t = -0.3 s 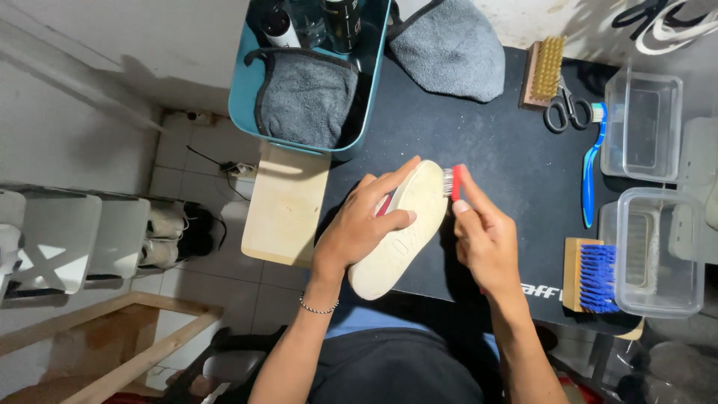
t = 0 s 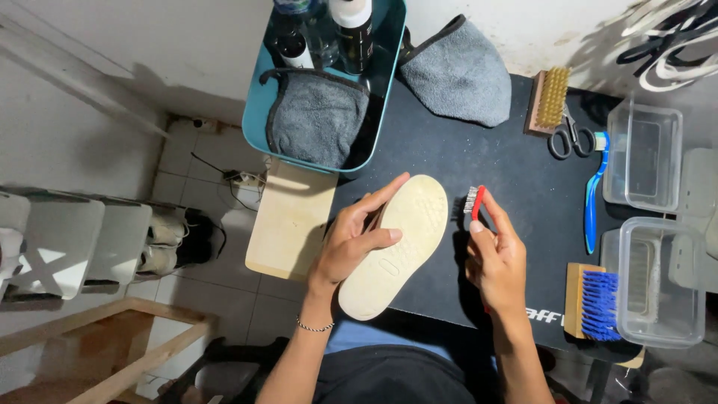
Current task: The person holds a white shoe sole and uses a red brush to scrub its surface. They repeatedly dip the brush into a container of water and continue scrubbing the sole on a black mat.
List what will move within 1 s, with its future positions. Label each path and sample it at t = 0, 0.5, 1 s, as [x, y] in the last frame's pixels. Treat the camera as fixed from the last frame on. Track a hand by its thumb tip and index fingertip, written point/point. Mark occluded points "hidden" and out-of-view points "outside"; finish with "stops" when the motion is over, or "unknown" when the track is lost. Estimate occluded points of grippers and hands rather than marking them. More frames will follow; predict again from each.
white-soled shoe: [394, 247] [390, 258] [402, 188]
red brush: [476, 215] [477, 216] [544, 192]
left hand: [405, 236]/[408, 176] [386, 261]/[388, 194] [402, 200]/[416, 115]
right hand: [474, 226]/[482, 192] [466, 228]/[483, 192] [538, 202]/[554, 170]

